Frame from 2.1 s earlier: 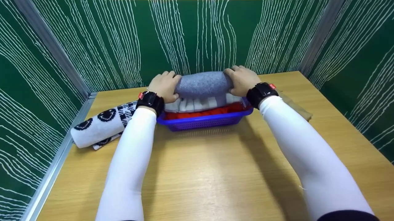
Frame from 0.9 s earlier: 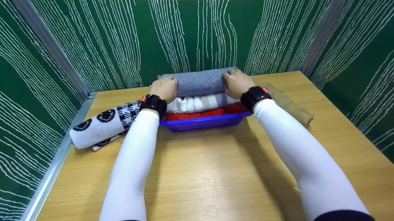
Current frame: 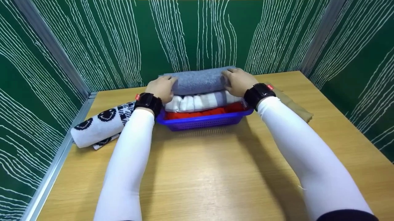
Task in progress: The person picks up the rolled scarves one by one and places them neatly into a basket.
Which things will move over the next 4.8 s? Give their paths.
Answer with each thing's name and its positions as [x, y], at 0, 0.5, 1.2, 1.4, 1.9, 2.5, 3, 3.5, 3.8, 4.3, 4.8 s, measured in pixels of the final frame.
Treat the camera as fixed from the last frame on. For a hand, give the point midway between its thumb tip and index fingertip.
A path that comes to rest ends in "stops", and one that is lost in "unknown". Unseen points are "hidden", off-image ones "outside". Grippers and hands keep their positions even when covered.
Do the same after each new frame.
left hand: [183, 84] [175, 83] [164, 87] [160, 89] [149, 95] [137, 104] [127, 112] [120, 120] [118, 120] [115, 120] [114, 122]
right hand: [232, 79] [230, 76] [218, 81] [215, 84] [205, 93] [196, 104] [191, 111] [187, 117] [187, 118] [185, 120] unknown

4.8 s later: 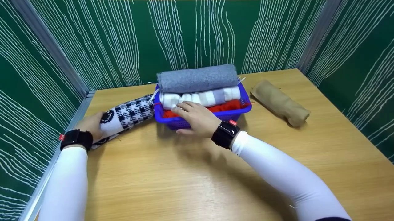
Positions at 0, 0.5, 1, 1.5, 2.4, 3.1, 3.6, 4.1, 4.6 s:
rolled black-and-white smiley and houndstooth scarf: [113, 122] [113, 126] [111, 132] [114, 136] [116, 140] [119, 139] [118, 140] [116, 140] [111, 141]
left hand: [112, 121] [111, 126] [111, 131] [113, 134] [115, 138] [116, 139] [116, 138] [112, 138] [111, 137]

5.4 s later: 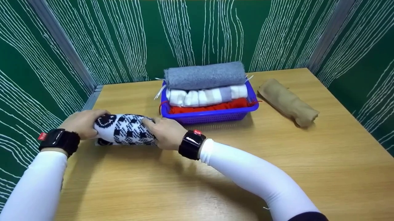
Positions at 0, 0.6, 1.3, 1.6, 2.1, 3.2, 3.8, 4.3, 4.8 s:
rolled black-and-white smiley and houndstooth scarf: [121, 130] [122, 123] [131, 118] [139, 115] [151, 112] [174, 107] [184, 104] [192, 102] [200, 99]
left hand: [115, 125] [117, 119] [124, 112] [129, 110] [139, 110] [159, 107] [170, 106] [176, 102] [184, 98]
right hand: [158, 129] [161, 123] [170, 117] [177, 115] [188, 109] [212, 102] [221, 99] [230, 98] [237, 94]

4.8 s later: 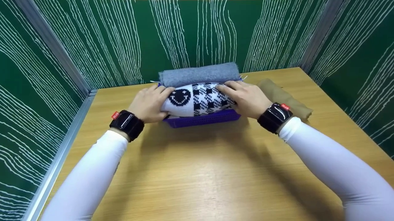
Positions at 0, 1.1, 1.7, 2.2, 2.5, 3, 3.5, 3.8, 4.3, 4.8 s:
rolled black-and-white smiley and houndstooth scarf: [195, 101] [205, 98] stops
left hand: [180, 100] [194, 98] [193, 99] [198, 96] [197, 95] [197, 97] [199, 95] [202, 94] [208, 95] [215, 97]
right hand: [232, 94] [243, 91] [240, 93] [237, 96] [235, 95] [236, 97] [241, 93] [251, 86] [273, 83] [285, 91]

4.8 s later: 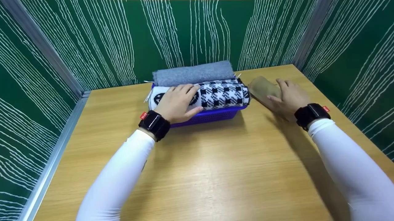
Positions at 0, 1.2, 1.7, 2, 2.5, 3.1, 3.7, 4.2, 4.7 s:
rolled tan scarf: [275, 99] [276, 99] [277, 99] [276, 100] [276, 103] [277, 106] [278, 111] [278, 116] [279, 121]
left hand: [209, 95] [225, 101] [236, 104] [241, 106] [254, 109] [266, 114] [275, 122] [279, 127] [281, 127]
right hand: [279, 88] [290, 101] [292, 102] [292, 103] [293, 105] [294, 109] [295, 113] [296, 117] [296, 120]

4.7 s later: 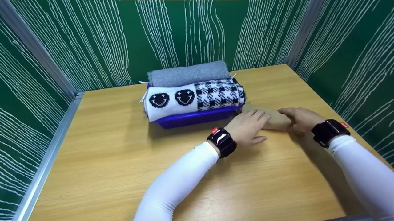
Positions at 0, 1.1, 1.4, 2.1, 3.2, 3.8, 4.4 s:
rolled tan scarf: [275, 120] [271, 126] [272, 127] [271, 126] [272, 118] [269, 110] [261, 102]
left hand: [276, 126] [269, 125] [267, 126] [261, 126] [265, 121] [260, 114] [253, 106]
right hand: [291, 119] [291, 122] [292, 122] [291, 121] [290, 113] [289, 104] [283, 96]

